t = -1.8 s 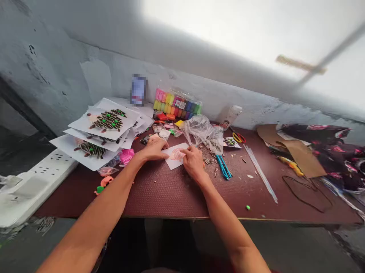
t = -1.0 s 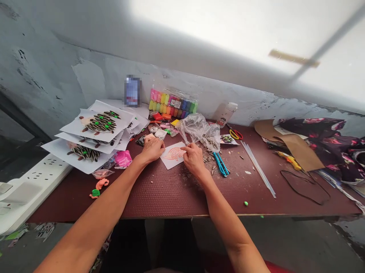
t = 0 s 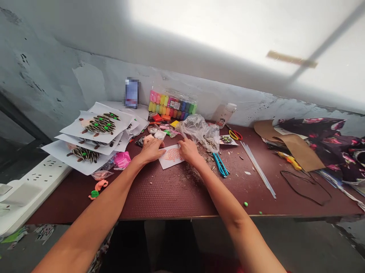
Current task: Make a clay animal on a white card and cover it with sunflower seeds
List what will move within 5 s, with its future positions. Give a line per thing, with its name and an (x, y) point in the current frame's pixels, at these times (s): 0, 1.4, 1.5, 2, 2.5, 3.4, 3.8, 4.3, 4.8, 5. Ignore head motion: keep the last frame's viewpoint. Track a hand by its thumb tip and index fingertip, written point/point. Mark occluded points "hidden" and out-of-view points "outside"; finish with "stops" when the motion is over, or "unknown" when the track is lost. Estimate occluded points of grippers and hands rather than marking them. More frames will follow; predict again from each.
white card with peach clay animal: (172, 156) (159, 163) (159, 163) (159, 164) (159, 164) (161, 162) stops
right hand: (181, 146)/(179, 145) (160, 164)/(157, 162) (159, 165)/(157, 163) (159, 166)/(158, 166) (160, 164)/(159, 164) (156, 166)/(153, 164) (156, 165)/(154, 163) (153, 166)/(153, 163) (157, 163)/(155, 161) (156, 163)/(154, 162)

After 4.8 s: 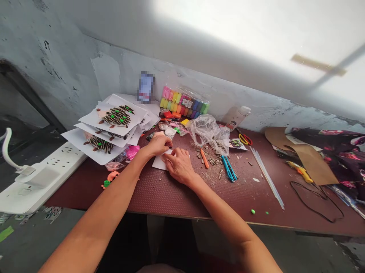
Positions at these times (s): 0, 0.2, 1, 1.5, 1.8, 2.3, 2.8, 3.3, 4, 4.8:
right hand: (166, 160)/(164, 158) (165, 160)/(163, 159) (167, 161)/(165, 161) (167, 166)/(162, 164) (166, 165)/(161, 161) (167, 162)/(162, 159) (168, 161)/(164, 159) (167, 168)/(162, 165) (167, 164)/(162, 160) (172, 160)/(168, 160)

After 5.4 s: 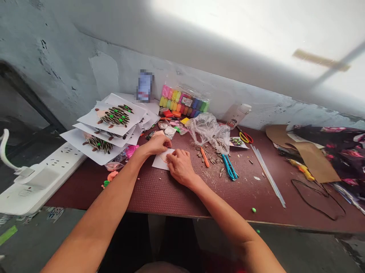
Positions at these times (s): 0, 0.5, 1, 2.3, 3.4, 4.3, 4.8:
white card with peach clay animal: (168, 159) (169, 159) (169, 159) (169, 159) (173, 160) (180, 159) (181, 159)
right hand: (170, 161)/(167, 160) (167, 163)/(164, 162) (166, 163)/(162, 159) (170, 159)/(163, 153) (185, 153)/(182, 148) (175, 163)/(169, 161) (173, 165)/(169, 163)

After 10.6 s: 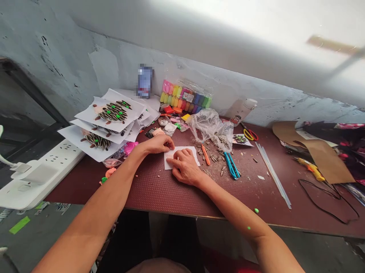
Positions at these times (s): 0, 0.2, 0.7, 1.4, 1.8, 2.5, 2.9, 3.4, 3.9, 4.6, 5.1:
left hand: (167, 149)/(172, 151) (167, 150)/(172, 151) (166, 150)/(173, 151) (167, 149)/(172, 151) (166, 149)/(172, 151) (166, 150)/(172, 151) (164, 157)/(172, 151) stops

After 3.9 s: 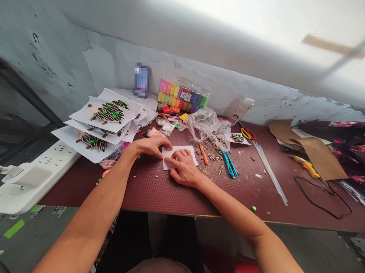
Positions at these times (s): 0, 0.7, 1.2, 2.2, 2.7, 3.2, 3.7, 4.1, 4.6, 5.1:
left hand: (161, 157)/(170, 150) (162, 156)/(170, 151) (162, 155)/(170, 151) (167, 141)/(171, 142) (167, 147)/(169, 147) stops
right hand: (170, 168)/(163, 161) (170, 166)/(165, 162) (170, 165)/(167, 162) (178, 160)/(175, 158) (176, 166)/(171, 164) (173, 165)/(168, 163) (169, 164)/(167, 161) (168, 163)/(165, 160) (171, 165)/(168, 163) (174, 163)/(170, 161)

